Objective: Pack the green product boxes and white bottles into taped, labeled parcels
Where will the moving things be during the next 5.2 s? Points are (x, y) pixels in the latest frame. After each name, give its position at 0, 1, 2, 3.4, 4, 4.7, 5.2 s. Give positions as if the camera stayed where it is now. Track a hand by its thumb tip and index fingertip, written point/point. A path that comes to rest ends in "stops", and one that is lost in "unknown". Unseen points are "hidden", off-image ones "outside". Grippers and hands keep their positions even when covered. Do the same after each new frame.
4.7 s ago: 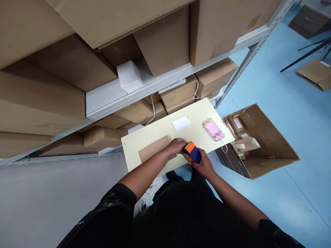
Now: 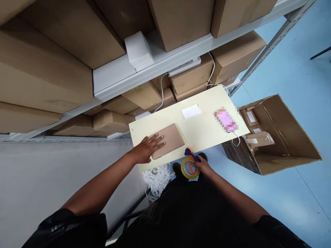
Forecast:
blue and orange tape dispenser: (191, 165) (188, 142) (196, 142) (194, 134) (187, 152) (192, 162) (186, 141)
small brown cardboard parcel: (167, 141) (168, 143) (172, 133) (170, 132) (165, 137) (165, 135) (166, 140)
left hand: (151, 156)/(166, 143) (175, 164)/(173, 146) (169, 147)/(166, 130) (175, 148)/(169, 133) (173, 154)/(167, 140) (173, 147)/(161, 134) (172, 159)/(169, 140)
right hand: (193, 164)/(192, 158) (189, 140)/(188, 136) (197, 138)/(194, 136) (197, 134)/(194, 131) (190, 151)/(187, 144) (194, 159)/(193, 151) (186, 138)/(183, 134)

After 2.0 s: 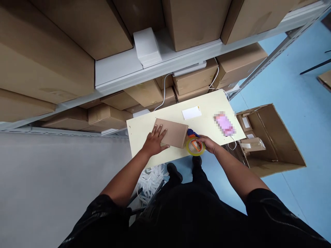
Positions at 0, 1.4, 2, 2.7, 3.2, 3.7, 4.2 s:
blue and orange tape dispenser: (194, 143) (194, 135) (186, 153) (190, 163) (185, 142) (188, 166) (191, 147)
small brown cardboard parcel: (171, 133) (169, 132) (164, 137) (165, 135) (165, 139) (166, 133) (165, 138)
left hand: (167, 148)/(166, 129) (174, 149)/(168, 133) (172, 155)/(167, 139) (172, 147)/(160, 133) (169, 159)/(169, 140) (178, 145)/(165, 132) (171, 151)/(170, 132)
right hand: (196, 140)/(193, 137) (197, 136)/(193, 132) (188, 152)/(185, 145) (192, 160)/(190, 152) (185, 139)/(182, 135) (192, 163)/(189, 157) (191, 144)/(188, 139)

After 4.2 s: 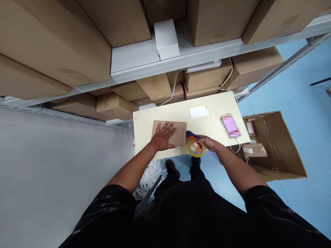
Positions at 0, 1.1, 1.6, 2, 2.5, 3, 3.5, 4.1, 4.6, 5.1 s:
blue and orange tape dispenser: (195, 145) (208, 140) (208, 137) stops
small brown cardboard parcel: (170, 133) (171, 132) (172, 131) (172, 136) (174, 141) stops
white adhesive label: (199, 112) (199, 112) (199, 112) (199, 112) (199, 112) (199, 112) (199, 112) (200, 110) (210, 107) hidden
left hand: (175, 146)/(177, 127) (160, 136)/(154, 128) (157, 128)/(158, 128) (153, 142)/(153, 138) (148, 142)/(149, 138) (186, 119)/(188, 119) (192, 116)/(194, 115) (200, 102)/(204, 103) (203, 111)/(204, 103) (204, 110)/(205, 105)
right hand: (196, 141)/(193, 137) (211, 139)/(212, 136) (191, 124)/(191, 123) (187, 132)/(187, 129) (192, 142)/(194, 140) (208, 132)/(207, 134) (221, 118)/(219, 121) (206, 108)/(205, 102) (220, 96)/(220, 100) unknown

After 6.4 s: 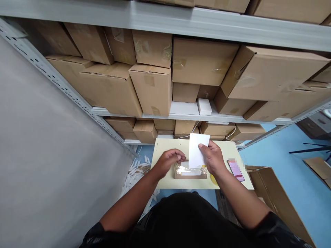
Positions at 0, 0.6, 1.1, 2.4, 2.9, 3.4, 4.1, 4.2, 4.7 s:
small brown cardboard parcel: (190, 171) (190, 171) (190, 171) (190, 171) (190, 171) (190, 171) (190, 171) (189, 169) (194, 162)
white adhesive label: (198, 150) (204, 161) (204, 165) (186, 154) (186, 160) (191, 165) (189, 168) (189, 169) (193, 162)
translucent label backing paper: hidden hidden hidden (155, 172) (145, 171) hidden hidden hidden hidden
left hand: (184, 157)/(185, 158) (196, 147)/(193, 151) (197, 153)/(195, 157) (144, 180)/(144, 183) (152, 172)/(152, 177) (184, 163)/(182, 168) (183, 167)/(180, 170) (181, 166)/(177, 165) (185, 161)/(181, 156)
right hand: (200, 144)/(198, 142) (207, 153)/(203, 152) (205, 157)/(201, 156) (195, 149)/(195, 151) (196, 161)/(197, 162) (204, 164)/(203, 162) (201, 164)/(198, 161) (203, 164)/(203, 159) (208, 162)/(209, 163)

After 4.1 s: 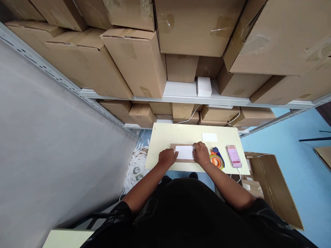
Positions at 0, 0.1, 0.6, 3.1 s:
small brown cardboard parcel: (184, 153) (185, 154) (190, 149) (281, 200)
left hand: (177, 152)/(174, 155) (174, 151)/(171, 150) (177, 147)/(175, 141) (219, 149)/(215, 148)
right hand: (195, 150)/(193, 147) (198, 149)/(198, 145) (202, 149)/(203, 149) (272, 156)/(266, 157)

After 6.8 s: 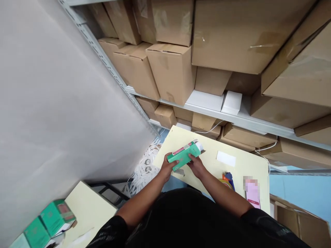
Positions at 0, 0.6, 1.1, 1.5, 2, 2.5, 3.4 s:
green product box: (184, 154) (186, 155) (186, 153) (189, 155) (189, 155) (191, 154) (187, 152)
left hand: (179, 161)/(172, 154) (179, 155)/(192, 146) (179, 154)/(187, 150) (180, 160)/(185, 157) (187, 160)/(185, 158) (190, 153)/(188, 154) (187, 151)/(187, 150)
right hand: (189, 154)/(190, 151) (197, 157)/(197, 158) (188, 161)/(190, 156) (189, 160)/(197, 150) (193, 158)/(191, 162) (193, 159)/(193, 163) (189, 151)/(188, 153)

